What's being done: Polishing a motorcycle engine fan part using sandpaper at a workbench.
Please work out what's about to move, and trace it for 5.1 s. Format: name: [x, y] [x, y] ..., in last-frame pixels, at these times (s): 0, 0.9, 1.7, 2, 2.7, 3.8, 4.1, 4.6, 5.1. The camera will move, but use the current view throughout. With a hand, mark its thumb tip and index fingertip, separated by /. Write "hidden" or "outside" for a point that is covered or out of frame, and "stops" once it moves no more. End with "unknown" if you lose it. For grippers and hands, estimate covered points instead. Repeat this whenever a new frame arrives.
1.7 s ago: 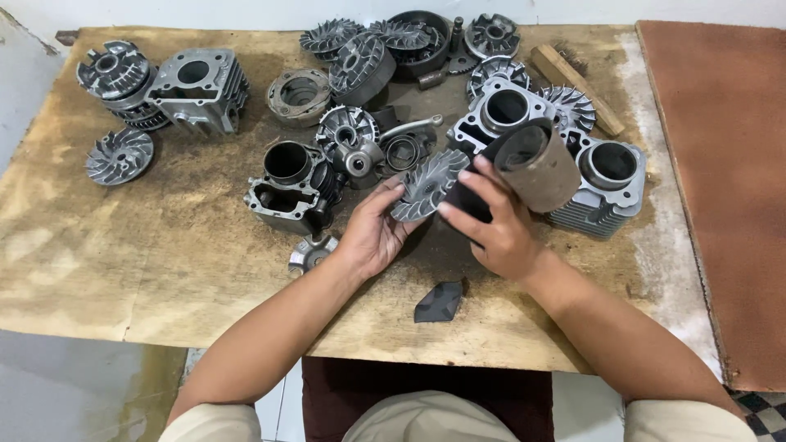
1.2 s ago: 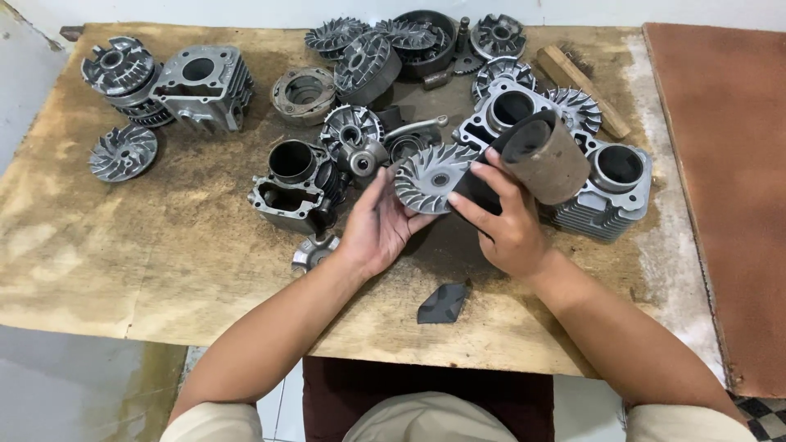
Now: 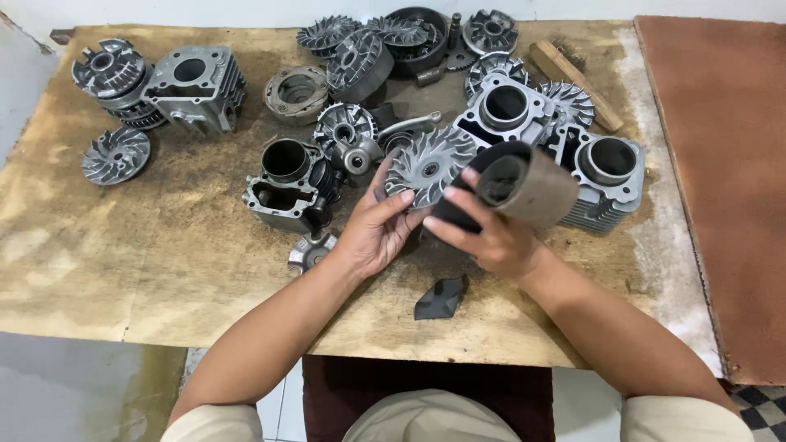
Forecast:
finned metal fan disc: [430, 168] [427, 188] [430, 201] [428, 194] [428, 193] [421, 207] [422, 206] [435, 212] [429, 215]
roll of sandpaper: [515, 185] [558, 152] [548, 153] [559, 158] [542, 162] [548, 167] [549, 174] [545, 172] [534, 169]
left hand: [410, 195]/[397, 151] [426, 200]/[385, 143] [425, 197]/[430, 187] [418, 191]/[421, 181] [421, 193]/[417, 187] [420, 208]/[434, 191] [419, 205]/[427, 194] [434, 208]/[433, 201] [449, 216]/[448, 195]
right hand: [452, 215]/[424, 217] [496, 193]/[470, 184] [482, 200]/[464, 191] [490, 191]/[470, 176] [460, 203]/[473, 171] [476, 211]/[445, 192] [473, 202]/[447, 193] [463, 205]/[474, 181] [461, 212]/[447, 201]

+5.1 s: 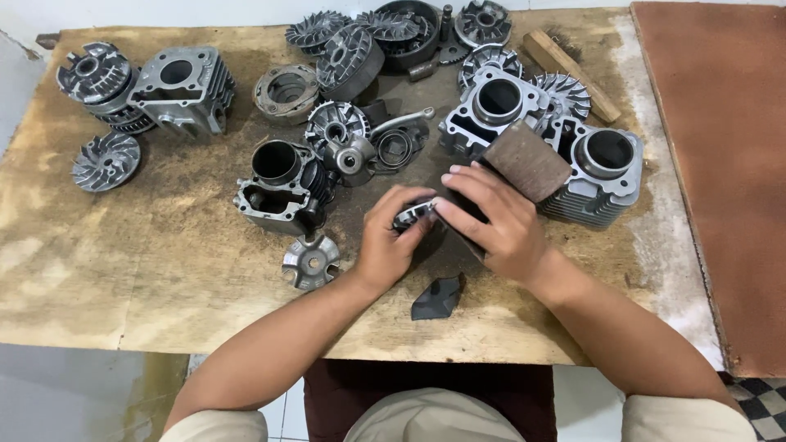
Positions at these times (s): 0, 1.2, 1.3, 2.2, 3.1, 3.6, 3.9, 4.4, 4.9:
finned metal fan disc: [416, 214] [418, 210] [423, 212] [412, 205] [412, 199] [406, 189] [421, 201] [411, 198] [405, 191]
roll of sandpaper: [521, 166] [537, 166] [532, 167] [545, 164] [542, 166] [550, 157] [544, 157] [538, 160] [527, 172]
left hand: [438, 215]/[435, 194] [412, 203]/[415, 197] [418, 206]/[418, 201] [409, 203]/[420, 188] [408, 198]/[408, 188] [401, 190]/[395, 175] [418, 197]/[406, 173] [407, 193]/[395, 168] [400, 188]/[391, 168]
right hand: [447, 211]/[433, 200] [448, 205]/[456, 170] [445, 203]/[462, 164] [458, 205]/[435, 188] [472, 193]/[446, 176] [485, 179]/[462, 162] [473, 191]/[455, 180] [469, 211]/[439, 197] [452, 233]/[426, 225]

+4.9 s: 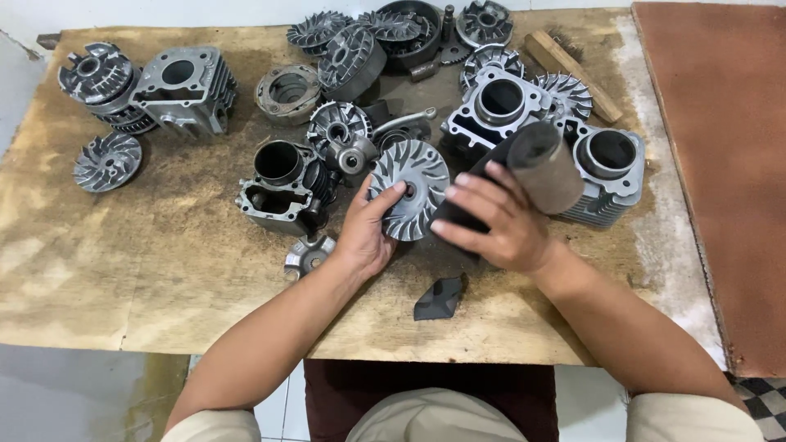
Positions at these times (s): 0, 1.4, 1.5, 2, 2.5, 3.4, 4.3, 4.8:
finned metal fan disc: [409, 189] [405, 200] [412, 205] [430, 200] [426, 195] [419, 186] [405, 190] [402, 207]
roll of sandpaper: [532, 169] [519, 168] [526, 164] [535, 162] [536, 167] [505, 150] [489, 100] [483, 101]
left hand: [404, 186]/[394, 165] [356, 174]/[406, 166] [361, 174]/[417, 163] [449, 249]/[439, 166] [439, 237]/[432, 165] [437, 226]/[427, 158] [419, 220]/[417, 143] [411, 227]/[412, 160]
right hand: [457, 231]/[431, 223] [460, 224]/[438, 210] [464, 210]/[442, 200] [469, 219]/[448, 210] [465, 222]/[435, 204] [457, 212]/[426, 206] [444, 179]/[407, 168] [436, 184]/[402, 181]

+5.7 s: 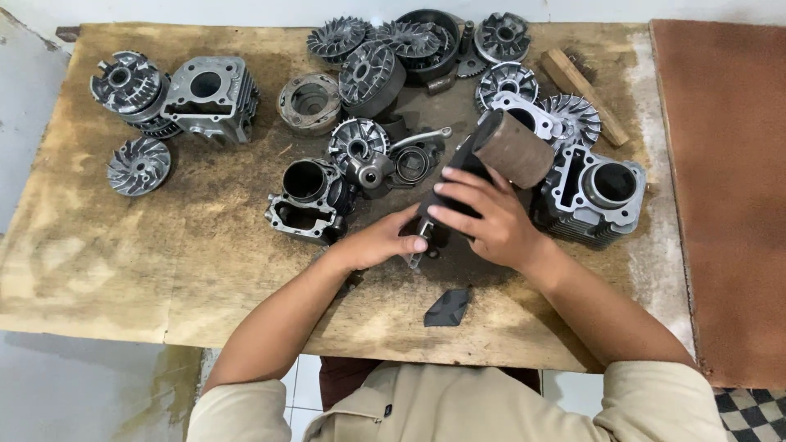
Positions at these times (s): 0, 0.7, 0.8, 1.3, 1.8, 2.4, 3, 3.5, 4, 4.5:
roll of sandpaper: [505, 152] [511, 158] [507, 163] [519, 165] [503, 197] [513, 209] [527, 173] [521, 172] [510, 175] [517, 168]
left hand: [432, 249]/[434, 209] [429, 259]/[436, 193] [429, 259]/[437, 193] [414, 243]/[434, 191] [436, 269]/[435, 190] [437, 275]/[437, 192] [440, 272]/[436, 188] [428, 251]/[432, 180] [446, 275]/[444, 192] [443, 272]/[428, 192]
right hand: [459, 223]/[428, 210] [465, 217]/[437, 205] [460, 233]/[432, 218] [466, 216]/[438, 204] [460, 260]/[428, 245] [466, 269]/[433, 259] [476, 225]/[450, 218] [467, 220]/[445, 213] [453, 242]/[431, 232] [470, 214]/[444, 208]

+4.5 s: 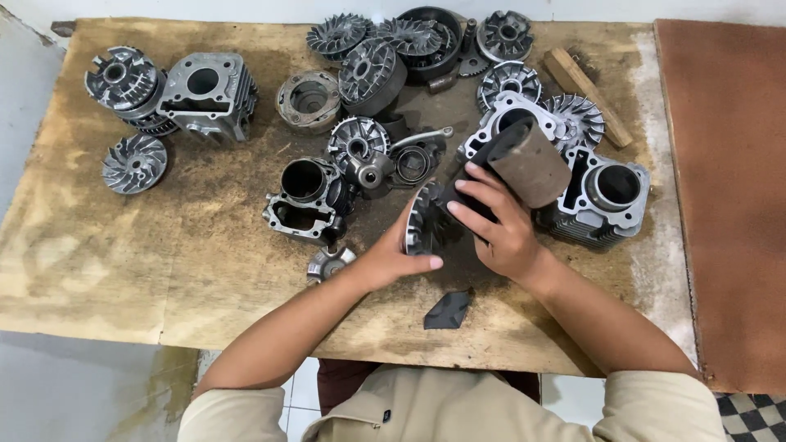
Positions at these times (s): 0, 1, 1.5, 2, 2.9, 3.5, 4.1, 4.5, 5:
finned metal fan disc: [424, 221] [421, 223] [420, 227] [421, 229] [425, 238] [426, 231] [429, 226] [422, 226] [422, 224]
roll of sandpaper: [519, 162] [523, 167] [510, 176] [519, 162] [524, 158] [508, 195] [529, 155] [514, 166] [500, 187]
left hand: [443, 268]/[428, 185] [435, 265]/[442, 186] [443, 258]/[445, 189] [437, 264]/[443, 190] [445, 278]/[442, 190] [447, 282]/[441, 190] [447, 285]/[431, 178] [446, 260]/[446, 191] [446, 261]/[445, 192]
right hand: [470, 209]/[444, 202] [471, 217]/[441, 211] [456, 238]/[433, 232] [470, 229]/[440, 211] [468, 231]/[442, 218] [460, 256]/[433, 254] [478, 207]/[456, 199] [462, 222]/[438, 219] [459, 253]/[427, 239]

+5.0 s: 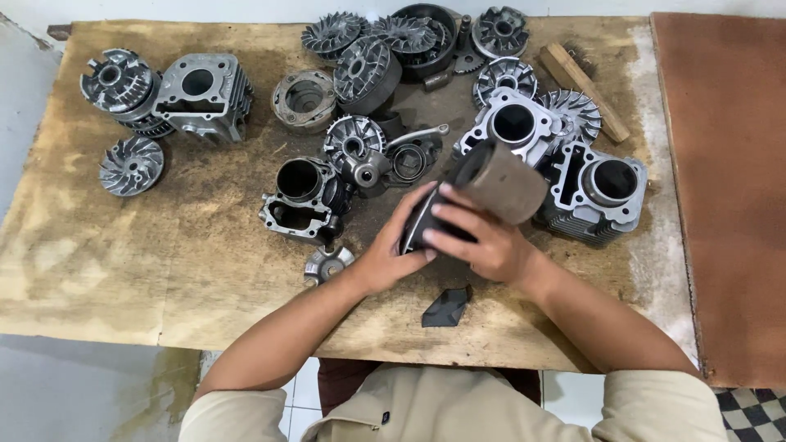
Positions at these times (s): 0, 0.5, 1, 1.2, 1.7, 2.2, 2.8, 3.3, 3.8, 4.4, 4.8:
finned metal fan disc: [418, 222] [420, 223] [416, 223] [416, 224] [410, 225] [403, 218] [406, 212] [403, 210] [396, 205] [405, 210] [399, 205]
roll of sandpaper: [494, 184] [501, 179] [526, 157] [530, 155] [510, 160] [513, 159] [499, 145] [501, 142] [513, 141] [499, 152] [507, 149]
left hand: [442, 258]/[440, 190] [436, 264]/[435, 187] [415, 256]/[434, 184] [393, 239]/[407, 212] [388, 226]/[412, 206] [365, 180]/[417, 178] [377, 189]/[414, 186] [375, 181]/[415, 183] [357, 175]/[405, 172] [374, 188]/[413, 184] [362, 177]/[410, 175]
right hand: [454, 250]/[423, 236] [456, 249]/[430, 244] [475, 209]/[447, 202] [474, 207]/[453, 201] [457, 207]/[437, 205] [468, 203]/[433, 201] [464, 199]/[437, 191] [465, 196]/[440, 188] [472, 196]/[444, 187] [473, 204]/[445, 195] [477, 202]/[451, 190]

